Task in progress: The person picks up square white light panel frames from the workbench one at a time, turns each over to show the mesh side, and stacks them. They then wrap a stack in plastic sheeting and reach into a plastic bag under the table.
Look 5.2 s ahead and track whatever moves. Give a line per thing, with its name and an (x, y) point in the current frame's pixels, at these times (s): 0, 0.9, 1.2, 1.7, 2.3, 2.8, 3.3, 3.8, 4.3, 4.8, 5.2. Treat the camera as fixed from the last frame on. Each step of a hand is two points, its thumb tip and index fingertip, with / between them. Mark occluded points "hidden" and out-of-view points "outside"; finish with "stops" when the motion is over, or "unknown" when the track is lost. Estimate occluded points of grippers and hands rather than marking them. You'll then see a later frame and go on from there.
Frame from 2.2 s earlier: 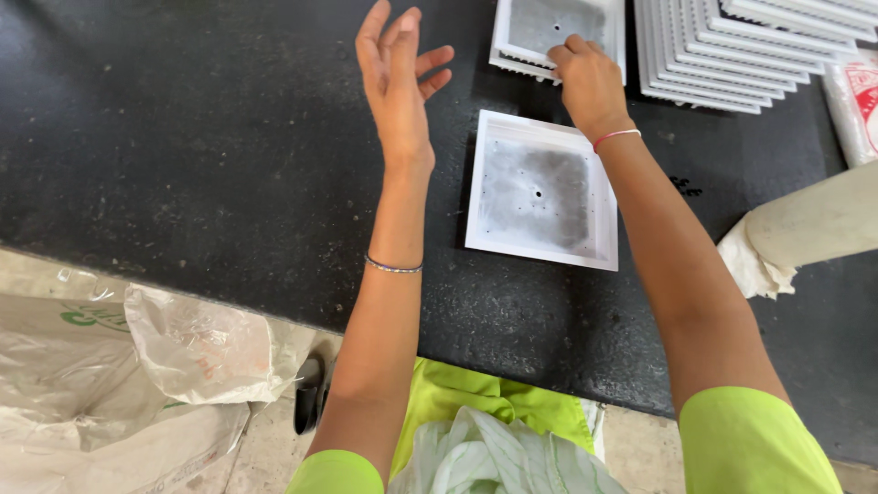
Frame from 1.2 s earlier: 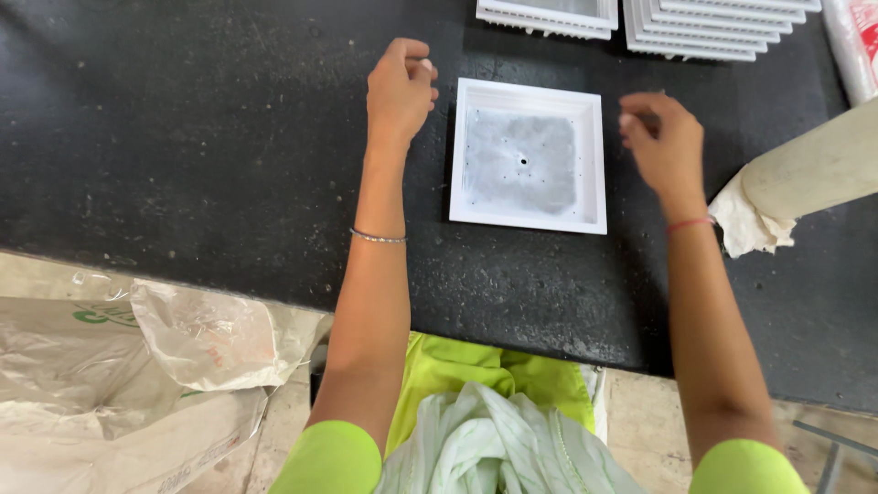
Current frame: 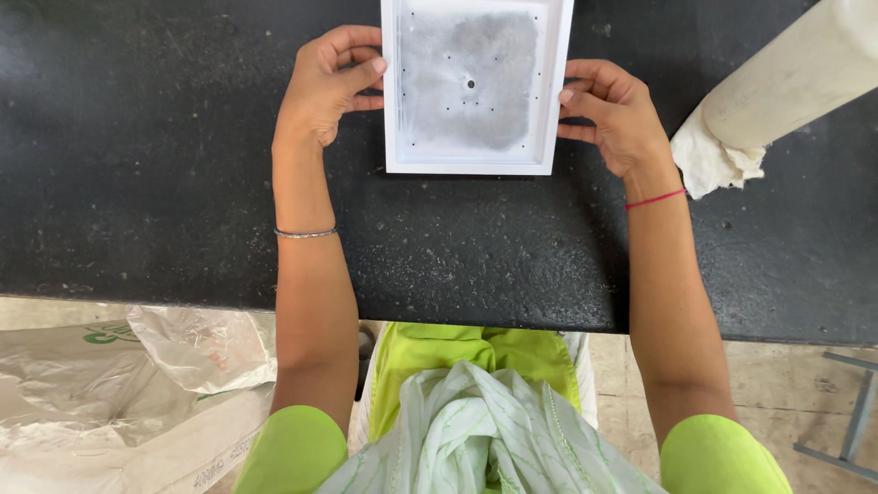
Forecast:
square white light panel frame: (473, 82) (489, 68) (488, 66) (477, 73) (499, 70) (511, 48) (469, 110) (460, 132) (460, 132) (461, 130) (473, 121)
small black rubber grommet: hidden hidden hidden hidden hidden hidden hidden hidden hidden (630, 102) (564, 76)
left hand: (385, 64)/(386, 41) (388, 69)/(394, 27) (389, 73)/(395, 28) (400, 69)/(392, 17) (395, 47)/(403, 43) (407, 47)/(409, 22) (414, 76)/(398, 66) (410, 96)/(395, 96) (409, 94)/(391, 91) (408, 81)/(392, 90) (415, 75)/(394, 84)
right hand: (566, 94)/(560, 74) (571, 89)/(571, 67) (575, 86)/(574, 63) (573, 89)/(568, 67) (606, 72)/(599, 48) (608, 54)/(605, 47) (559, 96)/(553, 89) (612, 84)/(609, 75) (631, 98)/(633, 85) (636, 109)/(641, 92) (569, 89)/(575, 72)

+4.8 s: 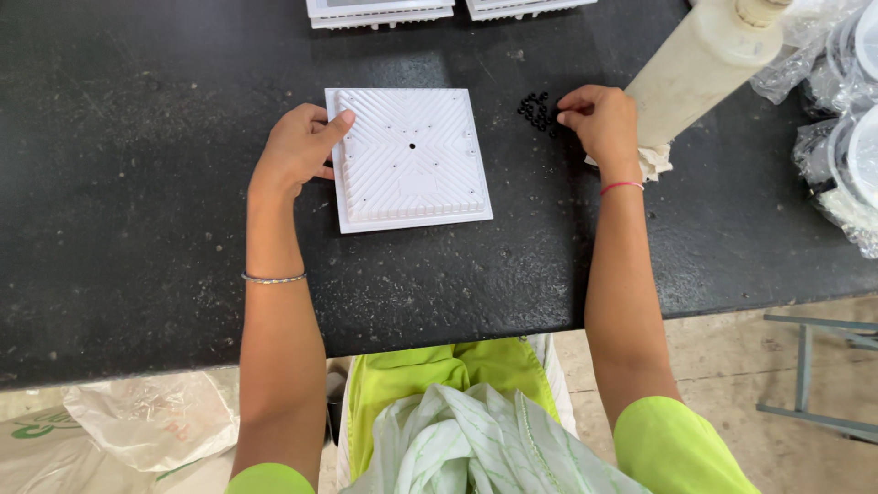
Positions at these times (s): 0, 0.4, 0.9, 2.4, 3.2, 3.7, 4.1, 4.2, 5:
square white light panel frame: (409, 155) (418, 146) (418, 141) (415, 145) (421, 143) (427, 130) (375, 102) (356, 99) outside
small black rubber grommet: (558, 113) (496, 95) (412, 133) (404, 139) (426, 135) (423, 136) (352, 139) (332, 144) hidden
left hand: (350, 113)/(336, 123) (357, 107)/(337, 118) (356, 98)/(334, 115) (351, 96)/(332, 122) (347, 108)/(348, 105) (345, 97)/(345, 85) (256, 62)/(260, 39) (230, 55)/(236, 35) (145, 51)/(125, 34)
right hand: (564, 118)/(567, 103) (502, 106)/(505, 90) (419, 139)/(408, 121) (433, 151)/(408, 141) (507, 105)/(494, 70) (500, 123)/(480, 109) (444, 147)/(432, 116) (428, 157)/(417, 125) outside

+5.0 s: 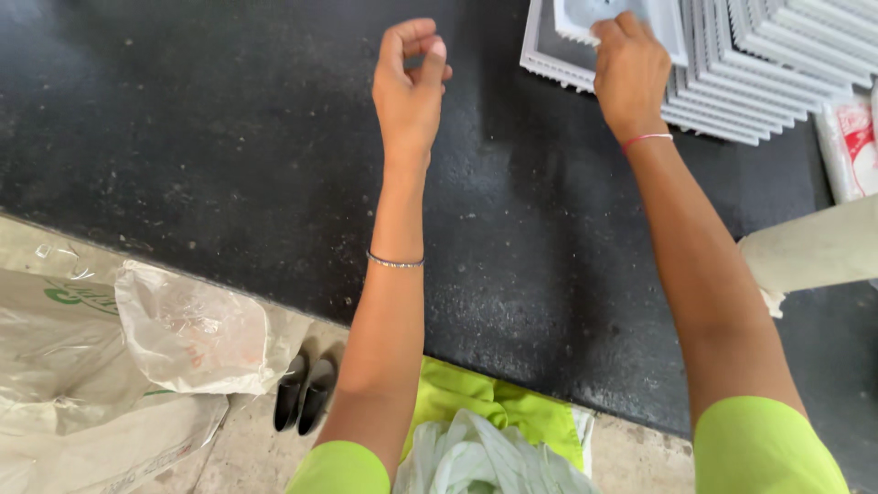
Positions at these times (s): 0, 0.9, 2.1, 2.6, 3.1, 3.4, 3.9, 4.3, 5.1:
square white light panel frame: (617, 14) (592, 16) (592, 24) (602, 39) stops
left hand: (439, 48)/(430, 28) (451, 46)/(448, 36) (465, 59)/(466, 56) (465, 60)/(466, 57) (487, 75)/(471, 56) (507, 117)/(500, 85) (153, 393)/(106, 391) (292, 365)/(260, 340) (241, 335)/(206, 347)
right hand: (607, 47)/(597, 37) (581, 56)/(570, 45) (588, 65)/(568, 43) (564, 111)/(558, 69) (581, 223)/(586, 202) (627, 225)/(628, 205) (598, 220)/(588, 205) (590, 244)/(575, 240) (600, 238)/(583, 238)

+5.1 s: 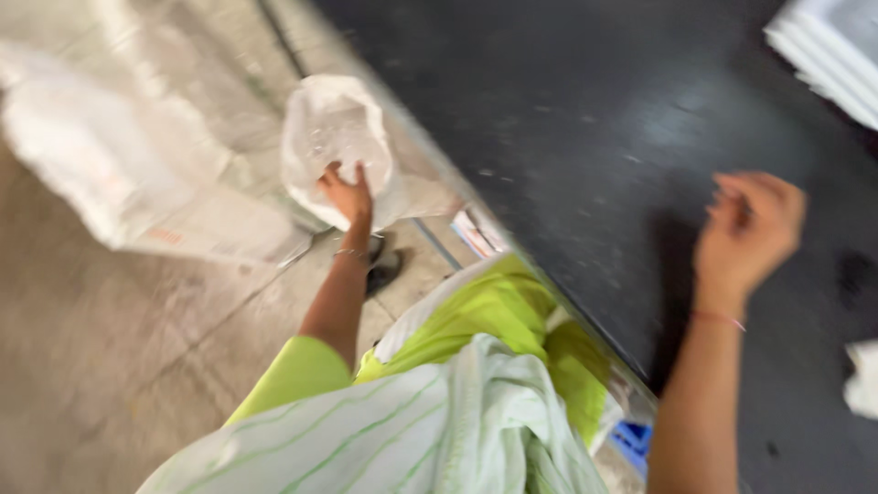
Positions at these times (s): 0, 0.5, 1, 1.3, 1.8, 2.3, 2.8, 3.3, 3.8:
left hand: (366, 149)/(338, 145) (408, 147)/(387, 154) (327, 163)/(303, 147) (278, 228)/(261, 219) (290, 331)/(283, 322) (314, 245)/(313, 246) (348, 165)/(348, 171) (343, 183)/(340, 189) (328, 189)/(332, 199)
right hand: (736, 198)/(719, 187) (714, 174)/(693, 165) (723, 199)/(703, 187) (726, 191)/(708, 181) (707, 184)/(693, 176) (694, 197)/(678, 197) (663, 201)/(652, 188) (659, 202)/(648, 190) (584, 218)/(585, 199)

